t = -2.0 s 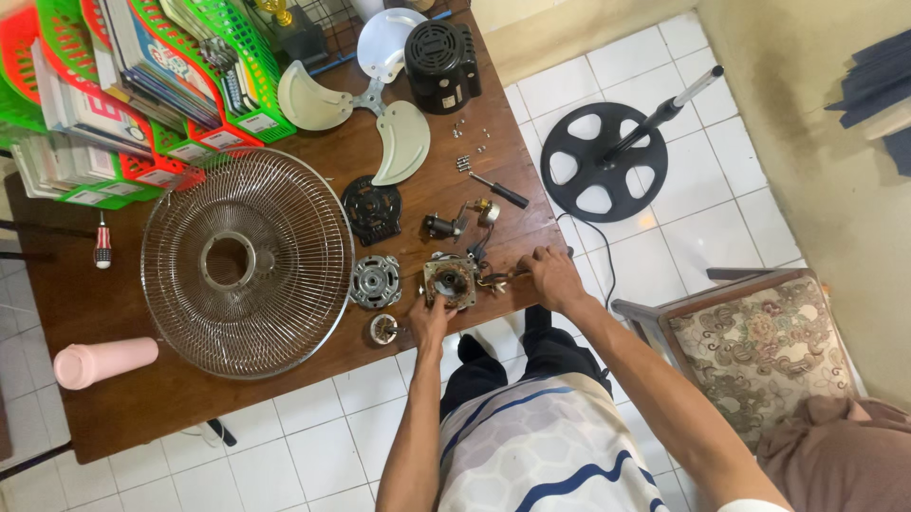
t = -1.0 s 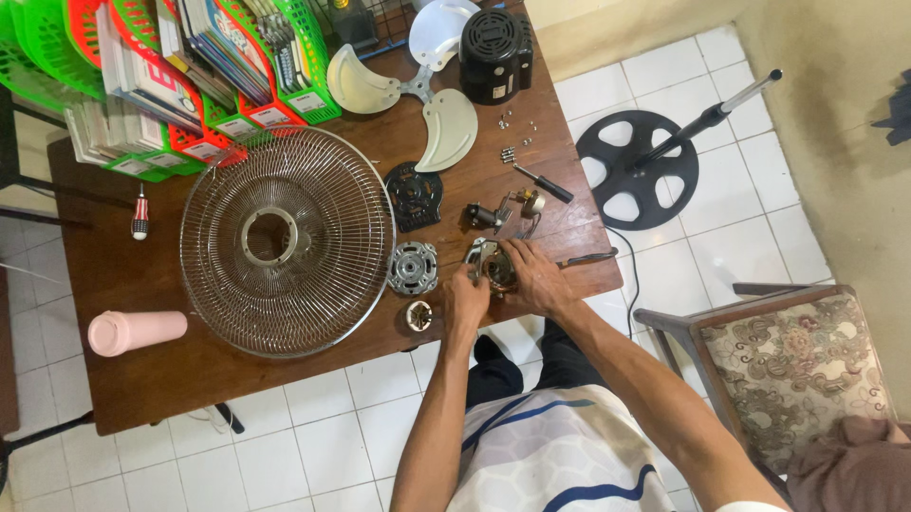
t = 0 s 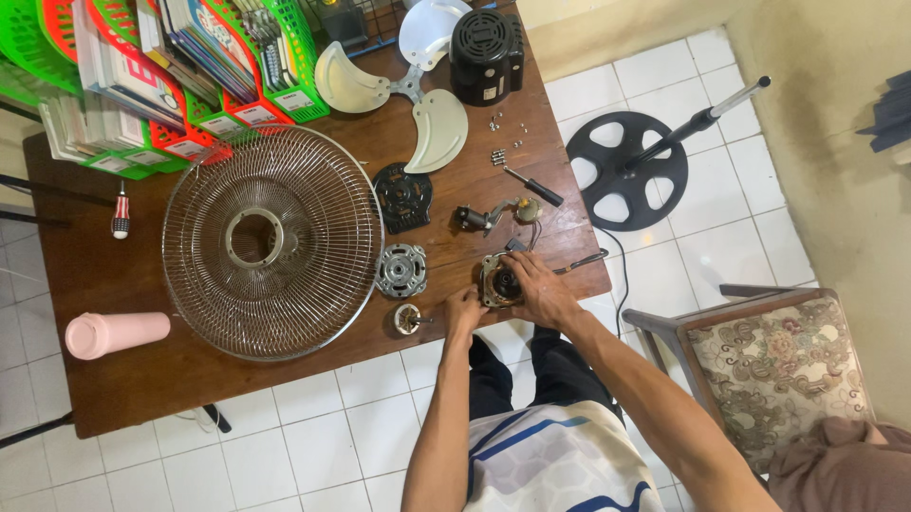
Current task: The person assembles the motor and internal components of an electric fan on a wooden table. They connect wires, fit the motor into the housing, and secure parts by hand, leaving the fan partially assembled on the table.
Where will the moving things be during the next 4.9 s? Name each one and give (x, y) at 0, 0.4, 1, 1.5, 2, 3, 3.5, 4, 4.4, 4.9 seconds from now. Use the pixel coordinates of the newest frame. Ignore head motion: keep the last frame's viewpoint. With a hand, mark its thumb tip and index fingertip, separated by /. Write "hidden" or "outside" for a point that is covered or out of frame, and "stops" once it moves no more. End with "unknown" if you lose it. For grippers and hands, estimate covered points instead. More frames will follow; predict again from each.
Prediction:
left hand: (475, 289)/(480, 287) (476, 290)/(482, 288) (477, 289)/(486, 293) (483, 289)/(481, 296) (498, 293)/(470, 272) (499, 284)/(488, 280) (494, 284)/(483, 279) (499, 276)/(489, 268) (494, 276)/(473, 265) (501, 294)/(475, 272)
right hand: (512, 314)/(506, 254) (512, 302)/(502, 255) (513, 309)/(499, 258) (550, 274)/(555, 249) (529, 263)/(523, 252) (524, 276)/(534, 254) (525, 283)/(536, 259) (525, 276)/(534, 254) (531, 283)/(538, 256) (532, 300)/(532, 268)

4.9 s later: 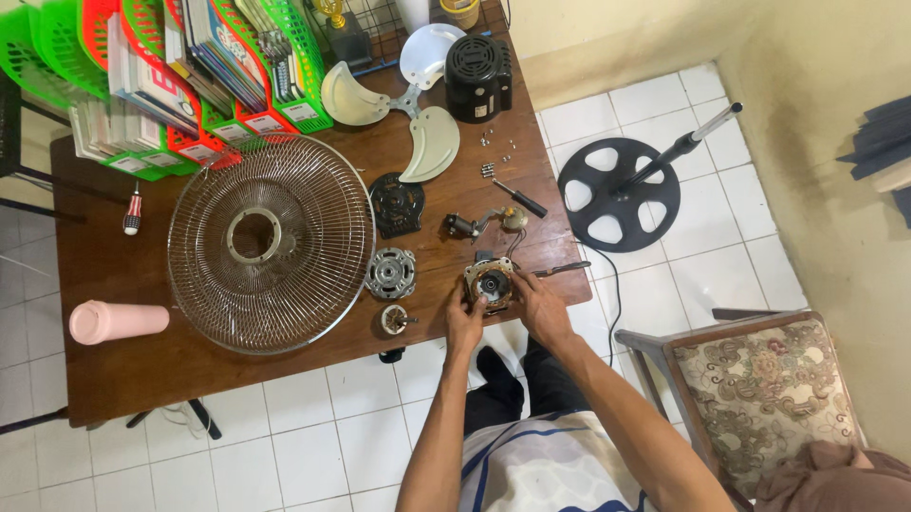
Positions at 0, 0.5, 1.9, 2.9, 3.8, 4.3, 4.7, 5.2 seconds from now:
left hand: (486, 300)/(462, 279) (466, 268)/(466, 269) (461, 279)/(466, 270) (471, 289)/(470, 270) (477, 281)/(465, 272) (477, 283)/(464, 274) (483, 312)/(455, 300) (453, 365)/(418, 346)
right hand: (512, 304)/(513, 273) (522, 267)/(523, 258) (482, 293)/(502, 247) (478, 305)/(491, 255) (518, 291)/(517, 294) (516, 291)/(521, 292) (544, 314)/(550, 284) (508, 354)/(511, 315)

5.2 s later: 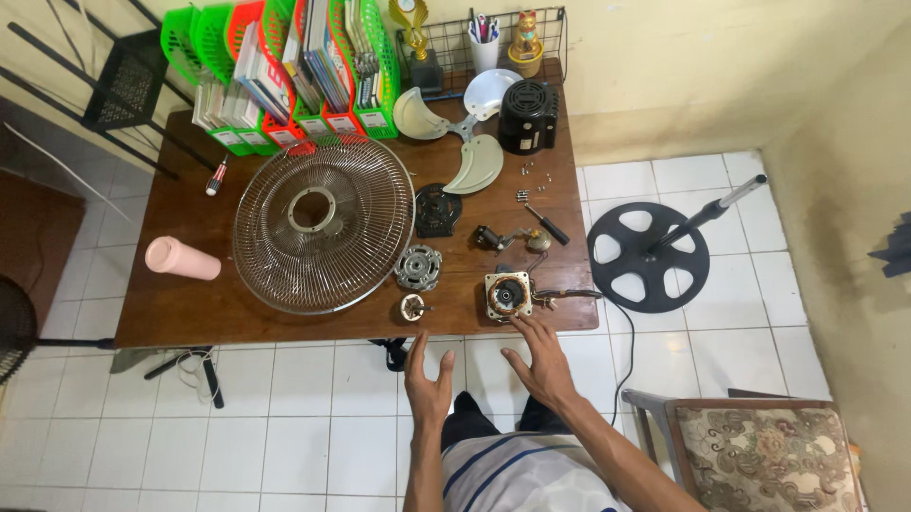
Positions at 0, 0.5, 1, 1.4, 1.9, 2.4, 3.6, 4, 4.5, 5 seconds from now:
cylindrical metal rotor with shaft: (413, 307) (413, 307) (401, 304) (409, 304) (407, 296) (404, 258) (492, 286) (495, 291) (503, 290) (505, 276)
left hand: (453, 352)/(425, 332) (396, 351)/(373, 333) (398, 314)/(385, 305) (407, 307)/(404, 302) (395, 288)/(402, 294) (394, 272)/(413, 238) (520, 314)/(488, 253) (518, 322)/(487, 260) (529, 320)/(499, 260) (525, 312)/(495, 248)
right hand: (505, 352)/(514, 317) (442, 347)/(452, 311) (417, 308)/(423, 290) (422, 302)/(423, 304) (426, 311)/(424, 306) (460, 283)/(444, 274) (538, 295)/(523, 269) (551, 281)/(530, 260) (532, 305)/(528, 276) (581, 297)/(582, 264)

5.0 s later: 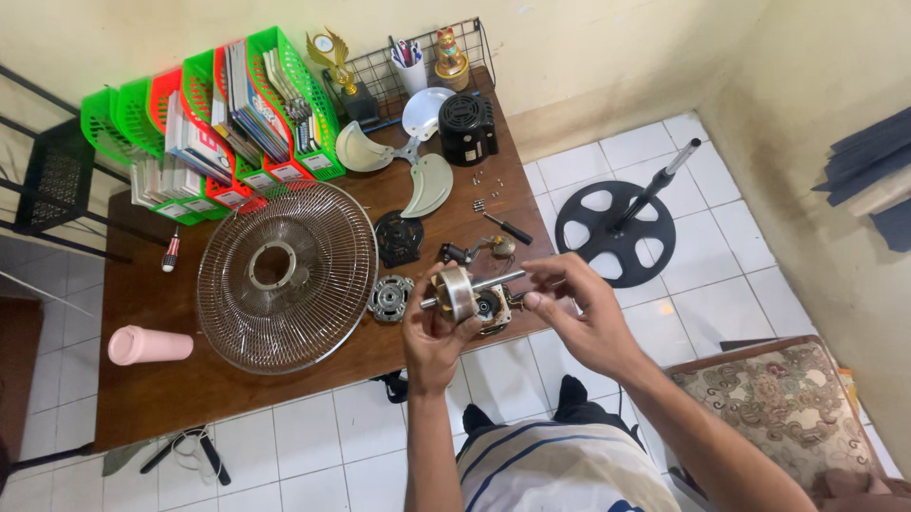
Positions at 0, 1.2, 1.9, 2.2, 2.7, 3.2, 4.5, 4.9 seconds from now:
square metal motor stator with housing and wires: (491, 307) (491, 307) (491, 307) (491, 307) (491, 307) (491, 307) (491, 307) (472, 308)
cylindrical metal rotor with shaft: (454, 293) (456, 293) (449, 271) (451, 268) (470, 280) (488, 284) (479, 307) (465, 296)
left hand: (481, 323)/(443, 268) (424, 303)/(465, 284) (406, 286)/(453, 277) (426, 287)/(449, 265) (470, 312)/(447, 253) (486, 300)/(476, 261) (476, 339)/(490, 322) (488, 340)/(440, 303)
right hand: (526, 298)/(521, 266) (475, 303)/(476, 285) (498, 262)/(492, 261) (502, 256)/(495, 260) (515, 275)/(501, 284) (512, 307)/(501, 331) (487, 287)/(512, 307) (466, 268)/(489, 290)

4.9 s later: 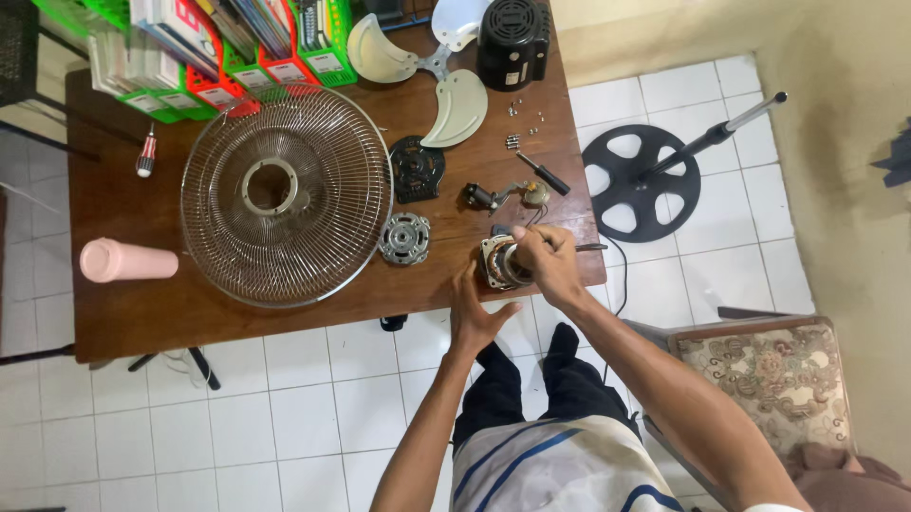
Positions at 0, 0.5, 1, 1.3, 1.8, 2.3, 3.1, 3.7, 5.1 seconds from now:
square metal motor stator with housing and wires: (501, 263) (503, 246) (510, 227) (515, 223) (521, 222) (523, 231) (510, 249) stops
left hand: (522, 306)/(473, 260) (513, 290)/(491, 236) (511, 277)/(491, 230) (497, 265)/(491, 231) (496, 265)/(490, 231) (495, 266)/(491, 230) (517, 285)/(495, 234) stops
right hand: (519, 232)/(542, 261) (515, 229)/(525, 255) (493, 254)/(499, 267) (487, 259)/(492, 270) (489, 247)/(498, 263) (490, 247)/(493, 259) (514, 270)/(520, 260) (517, 267)/(524, 258) (509, 272)/(503, 241)

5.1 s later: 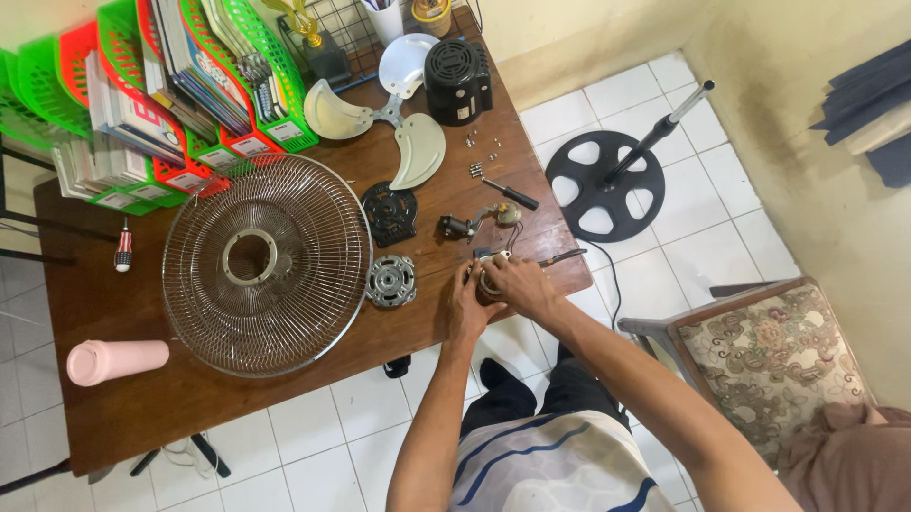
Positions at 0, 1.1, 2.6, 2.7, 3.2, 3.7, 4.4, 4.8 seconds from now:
left hand: (505, 308)/(478, 258) (505, 306)/(476, 260) (483, 281)/(463, 275) (482, 280)/(463, 276) (477, 279)/(461, 278) (486, 290)/(459, 275) (488, 291)/(463, 274) (497, 291)/(473, 278)
right hand: (500, 293)/(489, 265) (503, 285)/(503, 272) (503, 266)/(500, 246) (504, 266)/(500, 246) (499, 267)/(500, 248) (508, 279)/(501, 246) (509, 281)/(503, 249) (466, 264)/(471, 246)

